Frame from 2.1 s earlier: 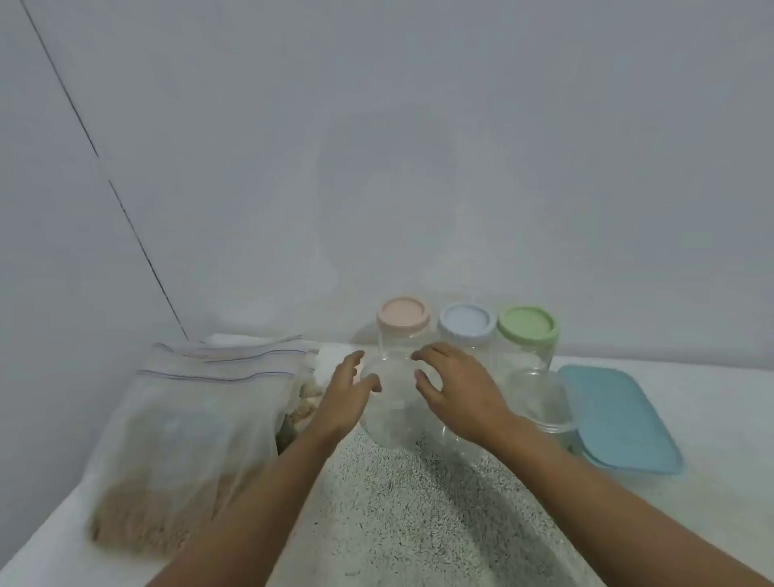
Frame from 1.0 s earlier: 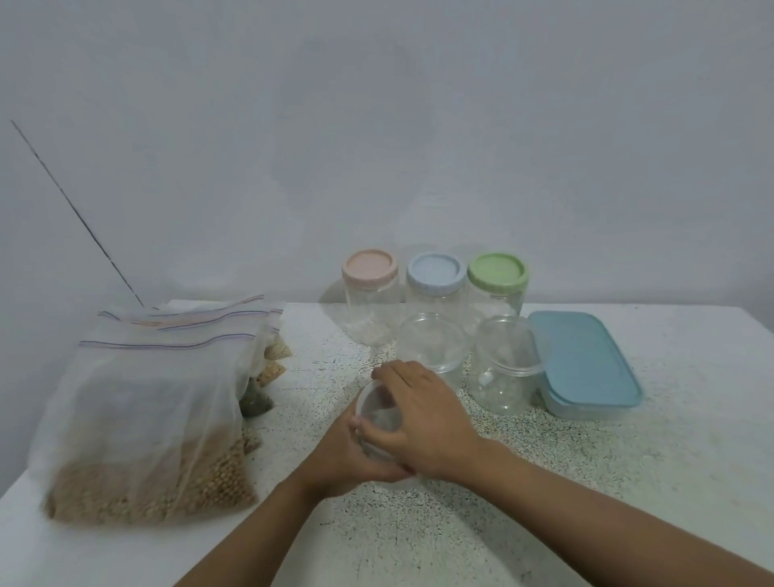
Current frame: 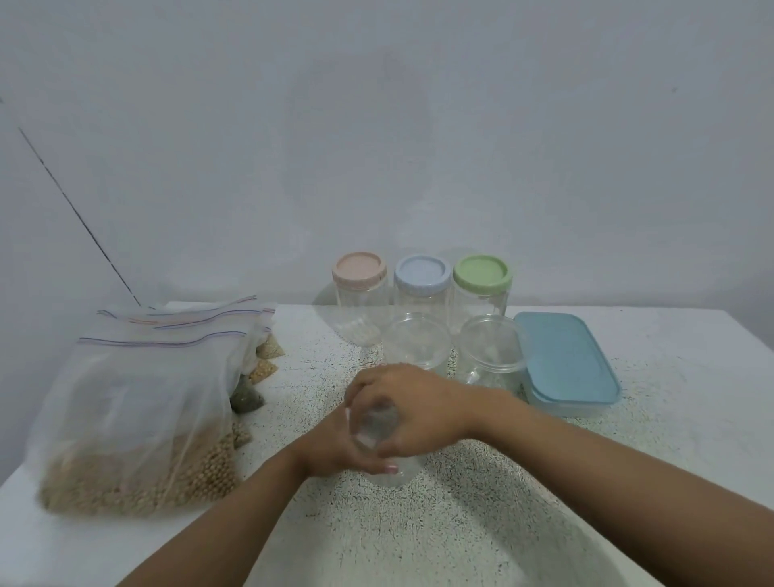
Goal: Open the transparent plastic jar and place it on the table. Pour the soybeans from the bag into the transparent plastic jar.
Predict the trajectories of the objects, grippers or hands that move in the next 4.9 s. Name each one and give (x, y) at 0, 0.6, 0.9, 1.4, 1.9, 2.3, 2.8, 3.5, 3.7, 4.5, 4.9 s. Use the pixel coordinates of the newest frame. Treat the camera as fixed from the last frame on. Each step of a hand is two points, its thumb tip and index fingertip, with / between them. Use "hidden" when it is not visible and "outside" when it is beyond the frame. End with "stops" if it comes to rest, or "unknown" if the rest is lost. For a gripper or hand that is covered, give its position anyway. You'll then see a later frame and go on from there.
transparent plastic jar: (388, 439) (385, 437) (386, 440) (389, 440) (424, 433) (448, 429) (439, 426) stops
clear round jar lid: (387, 414) (383, 411) (382, 412) (386, 413) (514, 436) (513, 459) hidden hidden hidden hidden hidden
zip bag of soybeans: (139, 427) (139, 427) (139, 427) (139, 427) (139, 427) (139, 427) (139, 427) (139, 427) (155, 431) (127, 424) (173, 398)
left hand: (398, 472)/(412, 403) (395, 461)/(403, 406) (404, 470)/(400, 401) (402, 471)/(406, 409) (438, 477)/(415, 392) (465, 474)/(428, 385) (372, 427)/(374, 409) (130, 341)/(144, 331) (147, 335)/(162, 326) (137, 345)/(128, 349) (163, 320)/(170, 323)
right hand: (364, 444)/(350, 427) (337, 434)/(343, 386) (355, 458)/(331, 415) (351, 458)/(333, 401) (504, 408)/(496, 392) (509, 434)/(508, 414) (474, 370)/(470, 375) (192, 327)/(199, 318) (183, 333)/(206, 322) (161, 355)/(179, 351) (222, 315)/(226, 319)

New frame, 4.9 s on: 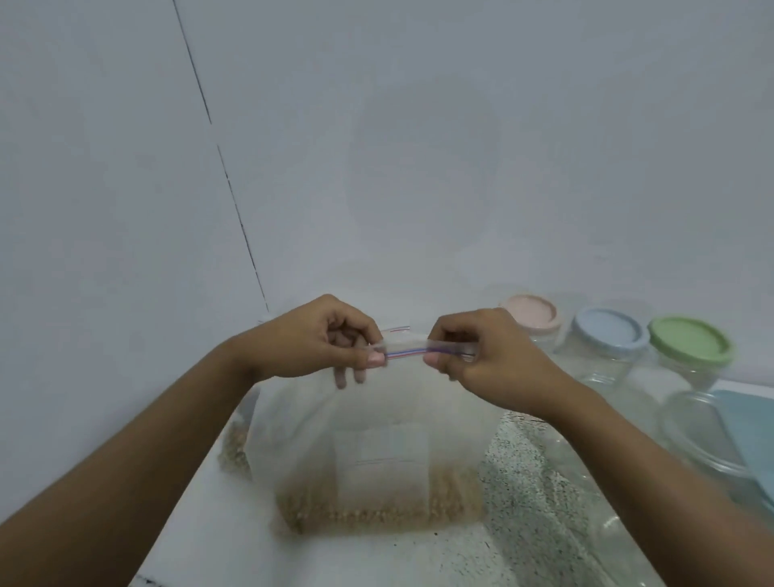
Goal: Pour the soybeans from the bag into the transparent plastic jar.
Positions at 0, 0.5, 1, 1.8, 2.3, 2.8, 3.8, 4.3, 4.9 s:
zip bag of soybeans: (377, 442) (455, 438) (499, 474) (489, 485) (493, 451) (504, 462) (524, 460) (574, 436) (538, 410)
left hand: (383, 358)/(383, 360) (480, 324)/(478, 329) (511, 368)/(512, 382) (497, 410)/(498, 409) (417, 393)/(413, 403) (447, 418)/(428, 422) (479, 362)/(491, 355) (474, 316)/(482, 326) (435, 336)/(427, 338)
right hand: (428, 357)/(440, 364) (492, 295)/(491, 295) (510, 355)/(505, 355) (496, 411)/(499, 388) (557, 394)/(556, 402) (524, 376)/(532, 371) (501, 320)/(509, 337) (568, 280)/(563, 304) (565, 288)/(556, 306)

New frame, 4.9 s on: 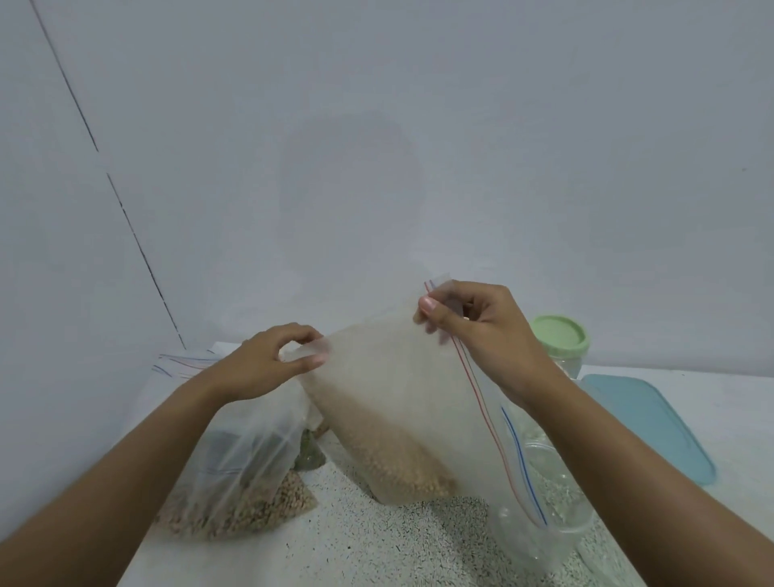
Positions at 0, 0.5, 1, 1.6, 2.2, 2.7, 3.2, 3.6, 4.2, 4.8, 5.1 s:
zip bag of soybeans: (417, 411) (415, 415) (421, 407) (430, 345) (453, 339) (467, 337) (483, 341) stops
left hand: (329, 352)/(326, 355) (316, 374)/(325, 366) (309, 343)/(316, 348) (319, 253)/(333, 254) (346, 226)/(358, 230) (360, 214)/(376, 219) (372, 207)/(390, 213) (378, 204)/(394, 210) (385, 202)/(407, 211) (390, 202)/(402, 206) (392, 198)/(406, 204)
right hand: (425, 300)/(421, 316) (444, 305)/(437, 321) (458, 298)/(450, 316) (516, 235)/(499, 254) (580, 239)/(550, 262) (611, 257)/(598, 279) (638, 263)/(629, 285) (650, 266)/(640, 290) (647, 273)/(649, 297) (651, 274)/(656, 299) (657, 276)/(661, 299)

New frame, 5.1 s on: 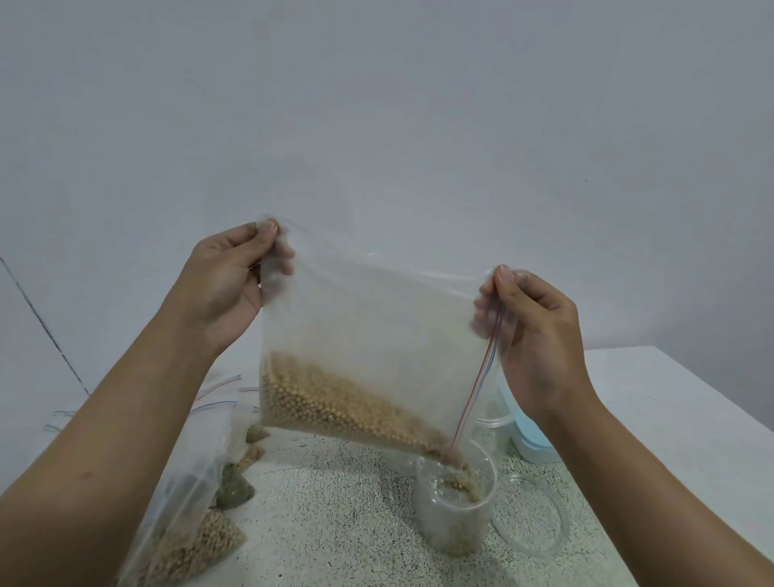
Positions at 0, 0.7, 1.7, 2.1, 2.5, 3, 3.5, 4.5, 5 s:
zip bag of soybeans: (369, 346) (371, 349) (370, 354) (373, 353) (366, 348) (359, 340) (358, 335) (377, 337) (385, 343)
left hand: (275, 227)/(287, 231) (277, 229)/(290, 232) (275, 226)/(287, 230) (277, 223)/(291, 228) (273, 215)/(285, 220) (267, 210)/(280, 213) (266, 205)/(282, 210) (287, 204)/(301, 209) (301, 209)/(313, 221)
right hand: (492, 274)/(490, 293) (496, 277)/(493, 291) (502, 277)/(498, 291) (507, 278)/(501, 292) (500, 275)/(493, 288) (489, 268)/(486, 283) (489, 267)/(485, 281) (507, 267)/(504, 279) (521, 278)/(517, 289)

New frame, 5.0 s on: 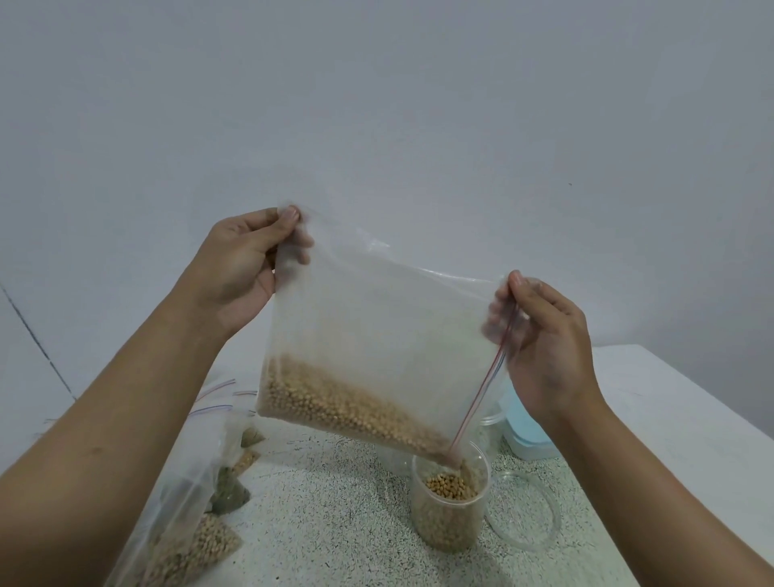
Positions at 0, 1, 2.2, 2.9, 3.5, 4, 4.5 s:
left hand: (295, 213)/(307, 225) (289, 206)/(301, 221) (297, 205)/(309, 220) (299, 202)/(310, 220) stops

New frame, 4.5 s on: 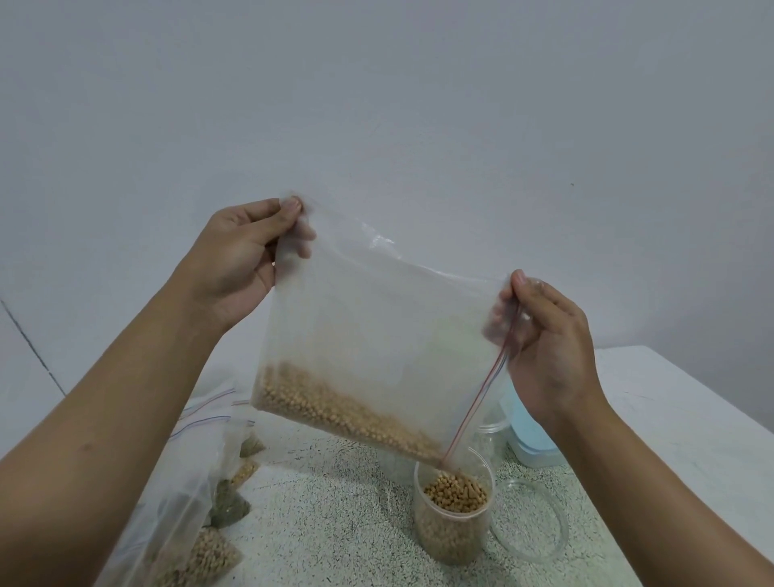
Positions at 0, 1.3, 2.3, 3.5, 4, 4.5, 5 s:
zip bag of soybeans: (377, 343) (393, 340) (381, 344) (376, 345) (375, 344) (378, 341) (383, 342)
left hand: (297, 205)/(309, 219) (319, 207)/(329, 226) (310, 208)/(321, 229) (318, 208)/(325, 218) (319, 208)/(327, 217) (322, 208)/(332, 216) (337, 209)/(348, 218)
right hand: (509, 276)/(509, 290) (523, 278)/(521, 290) (518, 285)/(511, 298) (491, 286)/(500, 323) (486, 288)/(500, 322) (489, 287)/(523, 323) (489, 301)/(523, 330)

